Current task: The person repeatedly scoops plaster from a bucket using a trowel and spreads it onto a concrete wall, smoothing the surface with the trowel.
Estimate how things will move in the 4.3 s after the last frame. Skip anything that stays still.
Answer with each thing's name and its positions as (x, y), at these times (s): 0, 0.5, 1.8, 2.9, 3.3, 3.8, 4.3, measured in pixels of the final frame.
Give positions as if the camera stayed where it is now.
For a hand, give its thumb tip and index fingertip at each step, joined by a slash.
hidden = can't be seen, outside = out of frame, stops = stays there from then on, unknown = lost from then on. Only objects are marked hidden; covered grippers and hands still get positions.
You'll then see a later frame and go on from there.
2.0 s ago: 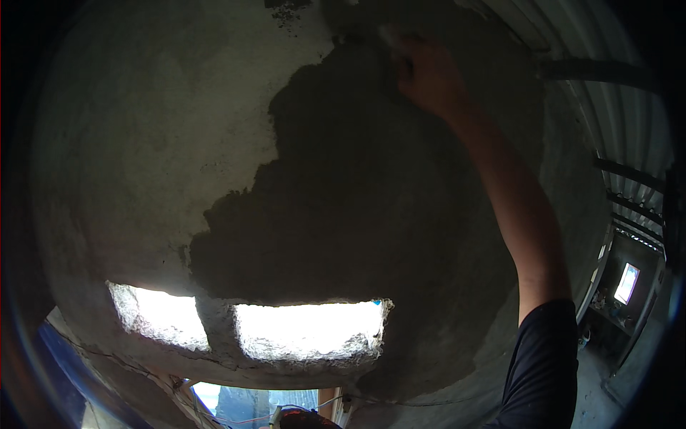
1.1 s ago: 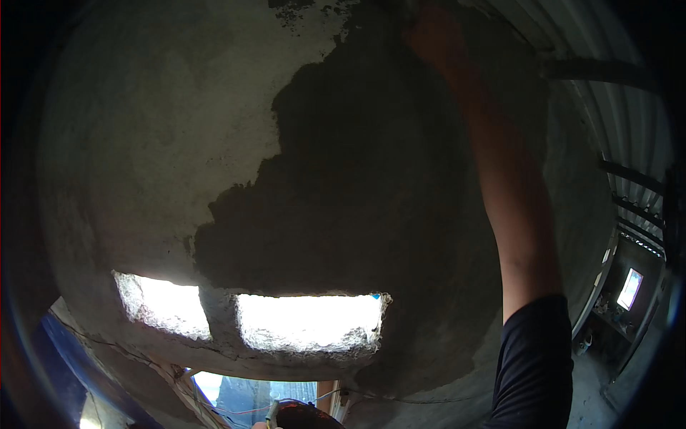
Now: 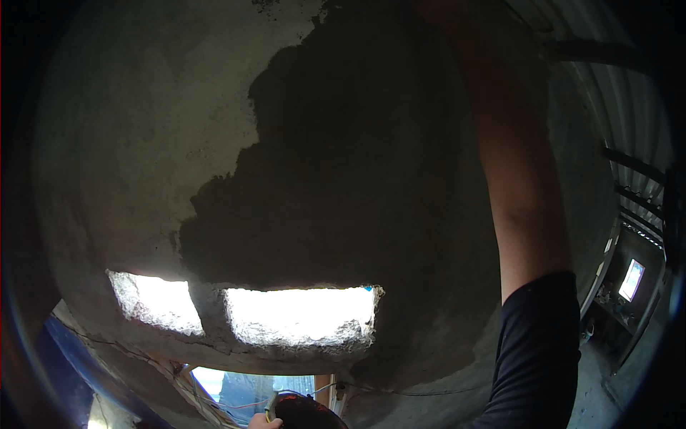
metal plastering trowel: (389, 191) (383, 288) outside (359, 423) (389, 256) outside (350, 64)
plaster-coated orange bucket: (307, 415) outside outside outside (302, 426) (293, 408) (298, 414)
left hand: (278, 414)/(277, 416) outside (303, 426)/(301, 427) outside outside (265, 418)/(266, 416) outside/(270, 427)
right hand: (429, 13)/(432, 1) (433, 319)/(430, 290) outside (391, 426)/outside (445, 303)/(415, 299) (385, 5)/outside (388, 108)/(389, 82)

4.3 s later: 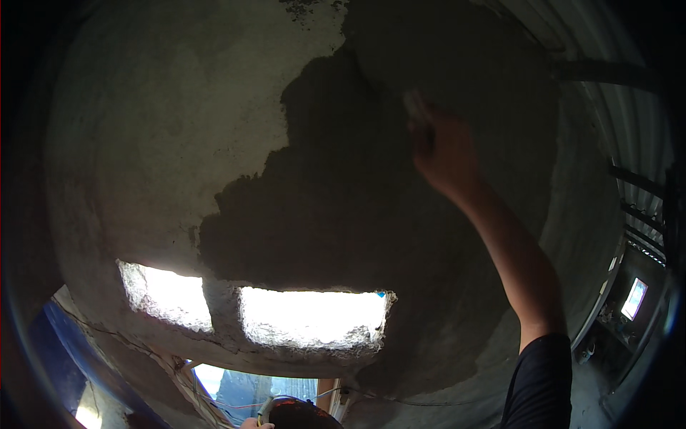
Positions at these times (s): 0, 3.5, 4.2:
metal plastering trowel: (377, 77) (370, 58) (433, 48)
right hand: (411, 121)/(412, 97) (422, 100)/(402, 71) (476, 84)/(472, 58)

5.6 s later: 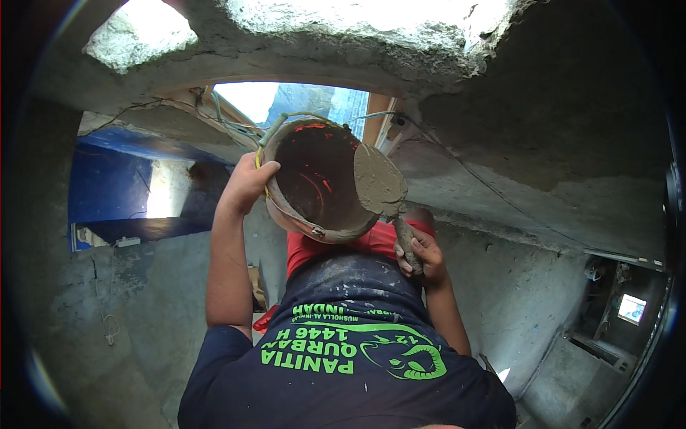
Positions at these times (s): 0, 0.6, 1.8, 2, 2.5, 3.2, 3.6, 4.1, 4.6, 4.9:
metal plastering trowel: (387, 196) (358, 193) (343, 192) (356, 198) (423, 178) (394, 232) (442, 158) hidden hidden hidden
plaster-coated orange bucket: (320, 180) (309, 178) (291, 185) (288, 184) (298, 178) (321, 180) (316, 181) (322, 141) (322, 136) (326, 137)
left hand: (277, 166)/(285, 163) (258, 164)/(263, 165) (236, 177)/(238, 179) (234, 178)/(236, 179) (245, 177)/(249, 176) (275, 164)/(280, 167) (271, 164)/(268, 166) (275, 152)/(273, 152) (286, 145)/(286, 152) (291, 149)/(290, 154)
right hand: (416, 240)/(397, 222) (398, 227)/(396, 200) (365, 220)/(364, 236) (376, 222)/(376, 238) (443, 204)/(450, 199) (440, 229)/(432, 218) (501, 202)/(476, 195) unknown

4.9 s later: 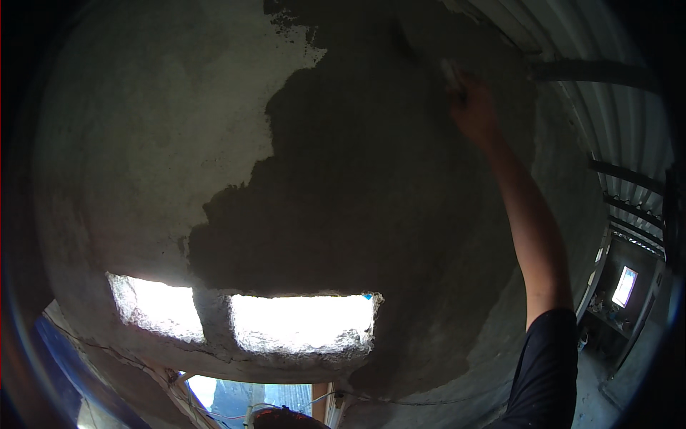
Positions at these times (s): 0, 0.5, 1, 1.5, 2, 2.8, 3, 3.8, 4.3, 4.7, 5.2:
metal plastering trowel: (416, 50) (363, 25) (406, 72) (403, 25) (419, 272) outside outside outside outside outside outside
plaster-coated orange bucket: (289, 420) (291, 421) (297, 424) (300, 423) outside outside outside outside outside outside outside
left hand: outside (264, 428)/outside outside outside outside outside outside outside outside outside outside
right hand: (449, 87)/(449, 60) (401, 56)/(398, 27) (442, 101)/(438, 72) (421, 54)/(419, 37) (448, 308)/(449, 276) outside outside outside outside outside/(385, 424) (396, 419)/(389, 419)

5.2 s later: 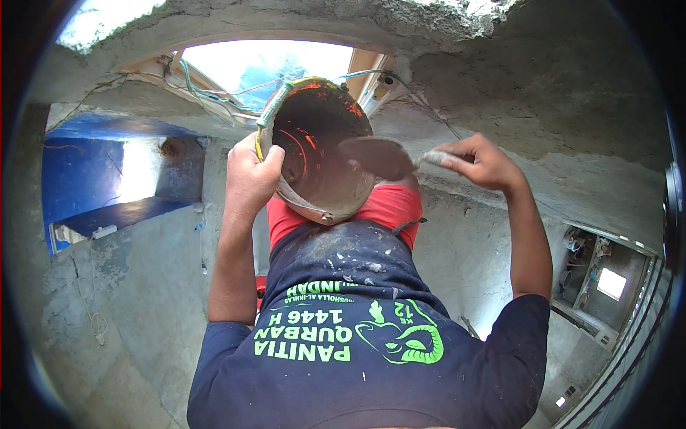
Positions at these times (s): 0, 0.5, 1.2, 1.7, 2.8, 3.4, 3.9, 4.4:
metal plastering trowel: (394, 160) (376, 201) (546, 52) hidden hidden hidden (546, 77) (368, 160)
plaster-coated orange bucket: (318, 150) (329, 159) (310, 149) (314, 108) (319, 112) (322, 114) (307, 141) (292, 137)
left hand: (275, 149)/(277, 145) (293, 146)/(291, 137) (261, 145)/(263, 142) (260, 121)/(263, 120) (273, 122)/(274, 122) (273, 124)/(273, 115) (251, 140)/(255, 132) (235, 136)/(240, 131)
right hand: (445, 167)/(435, 157) (420, 189)/(408, 176) (572, 155)/(531, 112) unknown

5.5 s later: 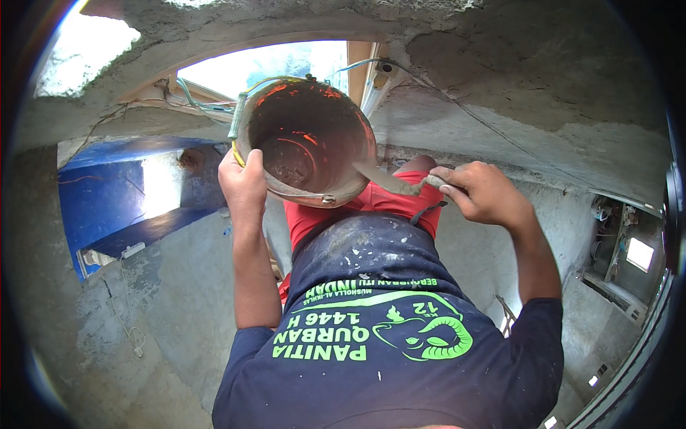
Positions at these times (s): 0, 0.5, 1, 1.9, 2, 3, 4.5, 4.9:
metal plastering trowel: (400, 186) (441, 71) hidden hidden hidden (317, 141) (325, 148) (394, 113)
plaster-coated orange bucket: (305, 143) (306, 136) (307, 108) (308, 132) (303, 137) (314, 155) (314, 148) (312, 145)
left hand: (254, 150)/(257, 140) (258, 146)/(255, 148) (265, 121)/(266, 122) (265, 143)/(265, 138) (259, 151)/(259, 148) (266, 165)/(268, 161) (257, 147)/(269, 143) (257, 146)/(265, 141)
right hand: (446, 184)/(437, 169) (529, 136)/(479, 88) unknown

